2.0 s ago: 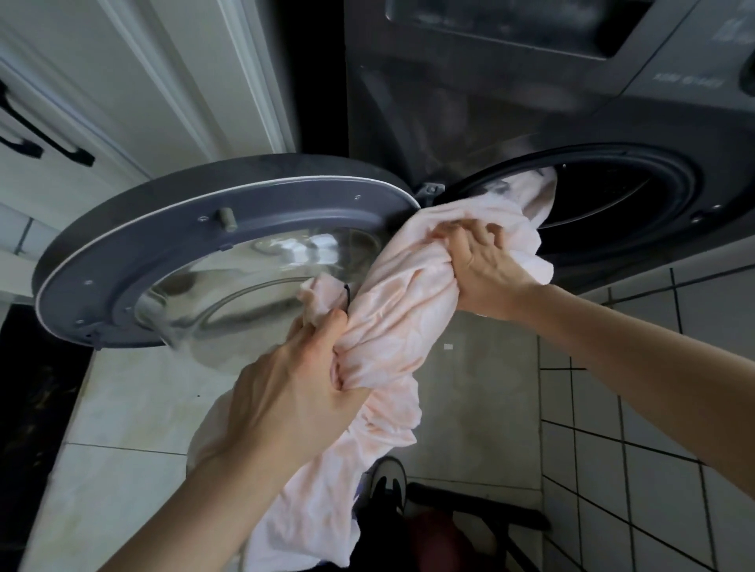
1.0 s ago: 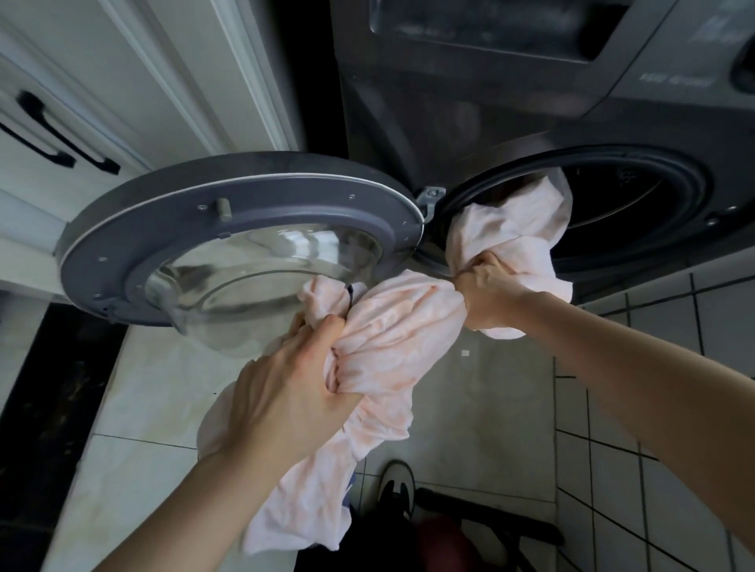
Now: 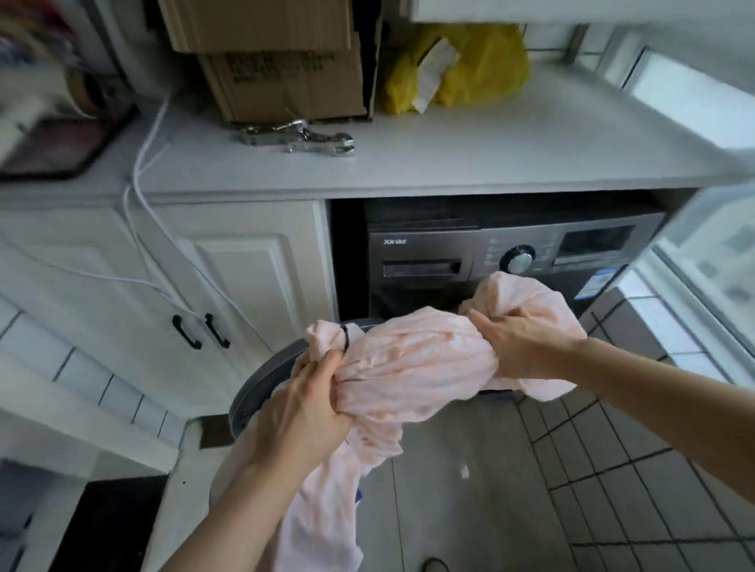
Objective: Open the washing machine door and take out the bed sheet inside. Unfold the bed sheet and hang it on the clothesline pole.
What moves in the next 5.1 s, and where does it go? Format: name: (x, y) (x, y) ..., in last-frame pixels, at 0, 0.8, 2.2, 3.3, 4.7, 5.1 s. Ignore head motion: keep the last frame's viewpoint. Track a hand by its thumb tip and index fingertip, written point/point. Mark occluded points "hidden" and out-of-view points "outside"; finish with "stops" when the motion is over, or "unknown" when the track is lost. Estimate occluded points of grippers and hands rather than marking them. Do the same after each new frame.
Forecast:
pink bed sheet with navy trim: (413, 363) (512, 92) outside outside hidden hidden
left hand: (344, 398)/(341, 338) (339, 184)/outside unknown
right hand: (478, 366)/(464, 324) outside unknown

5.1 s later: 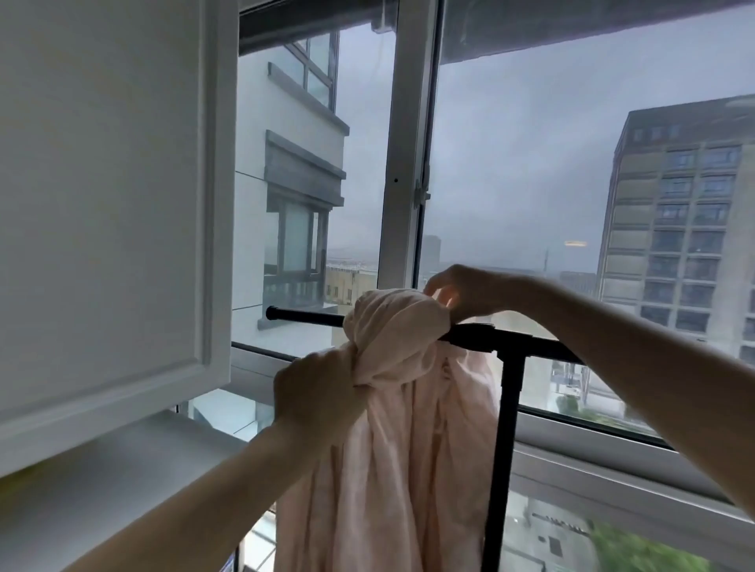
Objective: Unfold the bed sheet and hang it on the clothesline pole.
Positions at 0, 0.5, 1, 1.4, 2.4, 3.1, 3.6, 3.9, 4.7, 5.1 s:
pink bed sheet with navy trim: (399, 407) (399, 418) (355, 428) (348, 440) (396, 430) (371, 431) (375, 425) (389, 433) (391, 427) (379, 438)
left hand: (375, 359)/(356, 352) (408, 399)/(368, 350) (341, 343)/(349, 356) (350, 337)/(347, 347) (390, 315)/(401, 311) (387, 334)/(391, 329) (362, 311)/(362, 316) (399, 315)/(408, 317) (362, 329)/(373, 324) (373, 311)/(374, 311)
right hand: (444, 324)/(429, 309) (446, 318)/(413, 297) (442, 350)/(429, 315) (390, 347)/(432, 342) (408, 309)/(411, 302) (407, 331)/(392, 306) (439, 292)/(430, 285) (439, 289)/(432, 286) (449, 277)/(445, 275) (431, 293)/(438, 291)

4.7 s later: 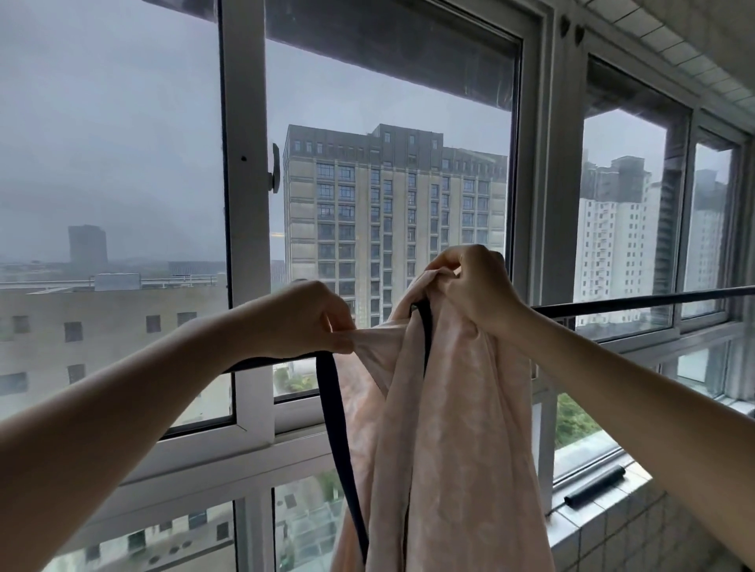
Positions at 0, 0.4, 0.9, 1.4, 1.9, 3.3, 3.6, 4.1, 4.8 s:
pink bed sheet with navy trim: (442, 430) (444, 446) (459, 441) (412, 429) (411, 452) (368, 475) (365, 496) (375, 482) (390, 542)
left hand: (353, 346)/(357, 338) (383, 320)/(372, 321) (429, 310)/(434, 313) (310, 262)/(305, 268) (315, 277)/(313, 276) (213, 352)/(220, 344) (206, 361)/(204, 352) (206, 441)/(208, 431) outside/(215, 571)
right hand: (437, 272)/(427, 270) (428, 289)/(424, 286) (450, 284)/(447, 294) (397, 280)/(400, 281) (286, 295)/(336, 310) (284, 326)/(287, 317) (247, 353)/(258, 350) (202, 471)/(207, 427) outside

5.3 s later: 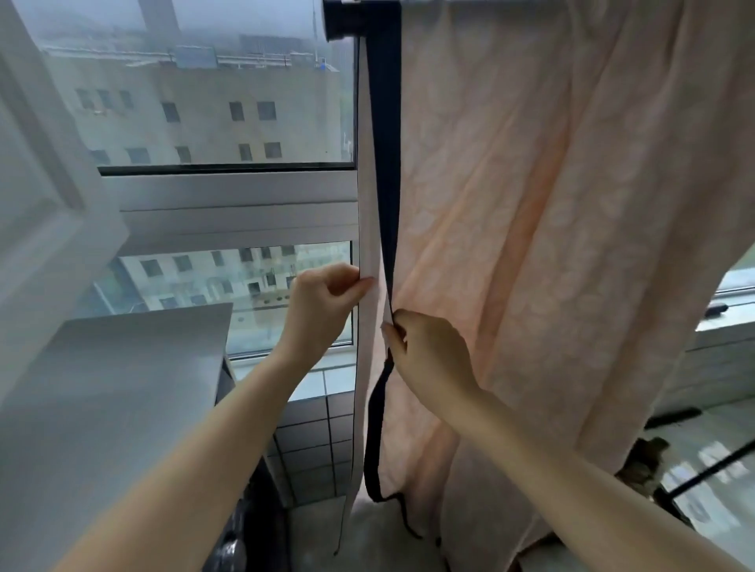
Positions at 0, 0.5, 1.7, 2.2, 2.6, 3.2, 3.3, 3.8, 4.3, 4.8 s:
pink bed sheet with navy trim: (531, 265) (543, 257) (585, 259) (563, 277) (552, 279) (523, 276) (517, 276) (516, 269) (563, 261) (571, 244)
left hand: (370, 280)/(365, 291) (379, 278)/(371, 259) (439, 331)/(444, 351) (460, 398)/(445, 413) (418, 393)/(405, 398) (385, 440)/(390, 459) (385, 440)/(392, 455) (382, 417)/(379, 417) (373, 254)/(374, 275) (364, 170)/(372, 194)
right hand: (386, 320)/(398, 345) (440, 299)/(455, 282) (604, 314)/(570, 263) (462, 420)/(479, 340) (484, 405)/(469, 399) (512, 405)/(492, 388) (509, 415)/(491, 401) (493, 412)/(481, 405) (456, 290)/(472, 305) (457, 188)/(474, 207)

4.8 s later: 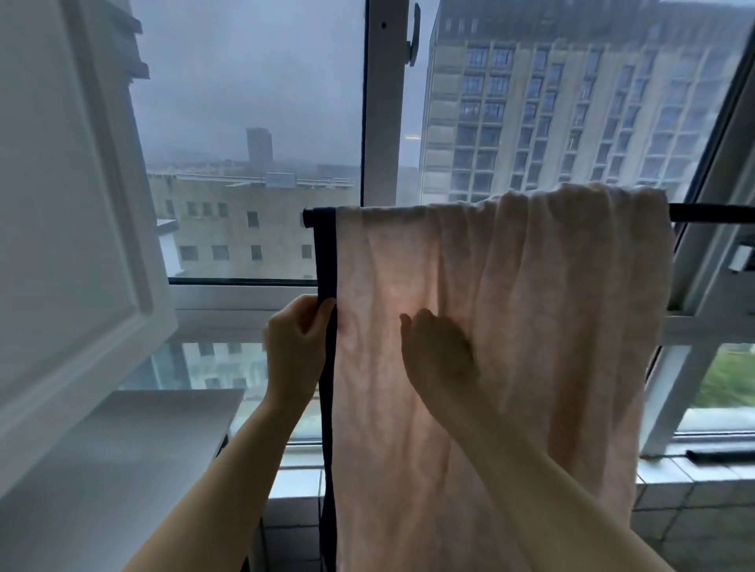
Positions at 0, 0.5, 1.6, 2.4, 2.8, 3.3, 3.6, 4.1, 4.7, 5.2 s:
pink bed sheet with navy trim: (490, 366) (493, 350) (485, 343) (531, 346) (535, 338) (526, 322) (520, 327) (515, 324) (519, 321) (522, 317)
left hand: (328, 301)/(333, 317) (328, 252)/(331, 246) (373, 228)/(370, 215) (512, 201)/(483, 192) (493, 198)/(473, 206) (522, 193)/(473, 196) (545, 236)/(512, 171) (533, 230)/(490, 201) (534, 228)/(491, 204) (527, 231)/(486, 205)
right hand: (402, 314)/(421, 329) (399, 259)/(418, 228) (438, 209)/(439, 204) (644, 246)/(667, 198) (638, 195)/(625, 203) (537, 167)/(542, 107) (541, 178)/(525, 158) (632, 227)/(656, 217) (611, 242)/(627, 245) (610, 210)/(619, 244)

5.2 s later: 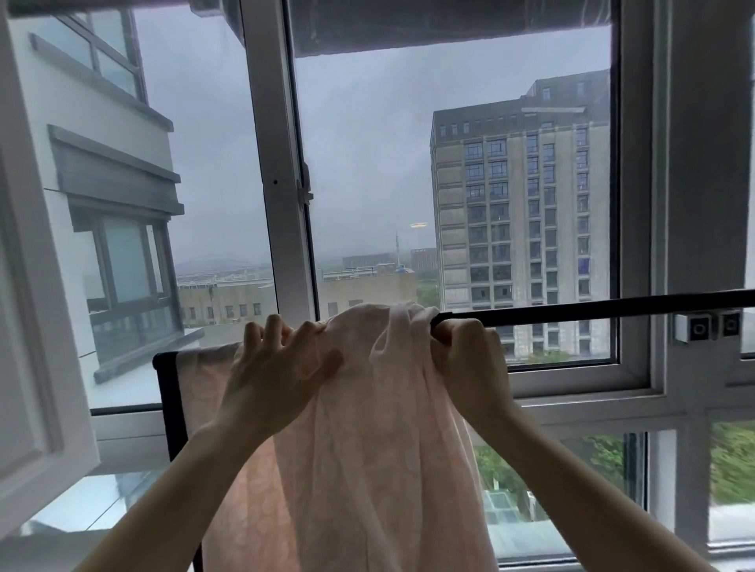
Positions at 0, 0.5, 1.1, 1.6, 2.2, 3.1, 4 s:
pink bed sheet with navy trim: (336, 446) (332, 431) (319, 443) (314, 443) (348, 442) (336, 399) (355, 426)
left hand: (338, 356)/(318, 330) (301, 326)/(315, 338) (307, 330)/(316, 312) (355, 322)/(314, 323) (344, 340)/(322, 328) (275, 283)/(308, 291) (358, 309)/(351, 321)
right hand: (416, 327)/(430, 359) (367, 278)/(363, 284) (371, 303)/(349, 306) (347, 330)/(349, 317) (353, 315)/(340, 311) (319, 272)/(327, 289) (351, 326)/(367, 327)

